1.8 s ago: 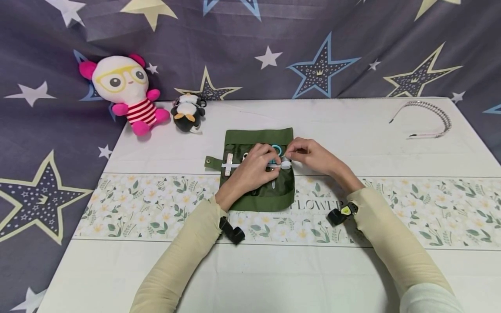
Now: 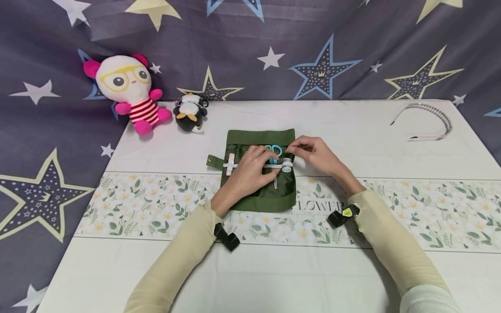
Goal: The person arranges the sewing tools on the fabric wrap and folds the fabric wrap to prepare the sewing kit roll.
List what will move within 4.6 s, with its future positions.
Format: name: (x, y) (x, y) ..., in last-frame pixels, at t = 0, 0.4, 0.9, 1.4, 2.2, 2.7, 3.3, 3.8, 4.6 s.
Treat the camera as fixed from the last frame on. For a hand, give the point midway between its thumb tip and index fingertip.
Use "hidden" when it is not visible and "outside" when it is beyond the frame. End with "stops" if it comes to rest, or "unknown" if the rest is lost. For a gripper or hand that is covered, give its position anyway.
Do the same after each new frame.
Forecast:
green fabric tool wrap: (259, 170) (259, 170) (259, 170) (259, 171) (260, 171) (262, 169) (275, 162) (281, 159) (281, 159)
small silver thimble: (287, 165) (287, 165) (287, 165) (287, 165) (287, 165) (288, 172) (288, 179) (283, 180) (282, 180)
left hand: (273, 165) (245, 168) (213, 184) (215, 204) (215, 204) (209, 181) (223, 145) (237, 131) (238, 131)
right hand: (284, 149) (292, 139) (293, 132) (289, 131) (286, 129) (302, 137) (323, 167) (323, 188) (320, 189)

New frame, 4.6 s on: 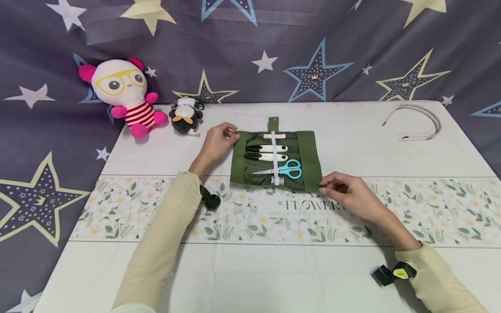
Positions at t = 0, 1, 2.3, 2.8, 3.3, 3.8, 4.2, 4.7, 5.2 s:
left hand: (233, 133) (232, 186) (228, 173) (229, 163) (230, 163) (236, 174) (232, 174) (230, 172) (228, 170)
right hand: (315, 189) (312, 190) (313, 172) (310, 163) (308, 163) (307, 167) (306, 174) stops

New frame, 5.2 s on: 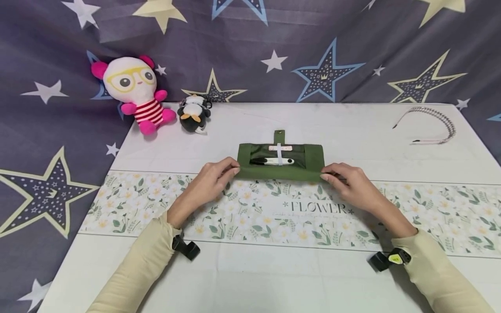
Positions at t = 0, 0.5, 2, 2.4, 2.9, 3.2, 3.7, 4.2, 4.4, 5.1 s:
left hand: (234, 169) (235, 163) (236, 158) stops
right hand: (315, 175) (315, 171) (315, 158) (314, 159) (315, 170) (319, 171) (316, 166) (313, 164) (311, 157) (283, 140)

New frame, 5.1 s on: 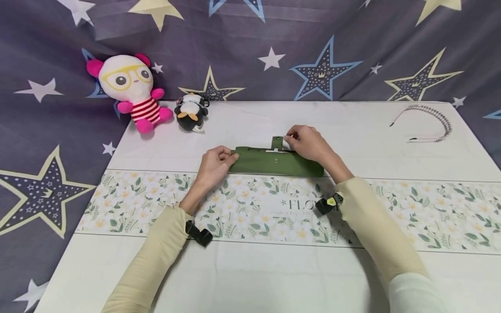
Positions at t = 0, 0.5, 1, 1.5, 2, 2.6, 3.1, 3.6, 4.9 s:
right hand: (281, 138) (277, 135) (274, 136) (275, 138) (273, 144) (273, 154) (273, 161) (274, 165) (272, 170)

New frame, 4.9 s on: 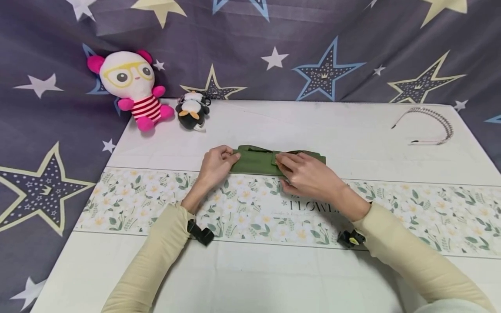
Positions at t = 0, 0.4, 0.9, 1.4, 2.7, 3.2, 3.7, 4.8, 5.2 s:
right hand: (274, 170) (278, 175) (273, 172) (275, 164) (272, 170) (275, 165) (315, 161) (318, 155) (322, 152)

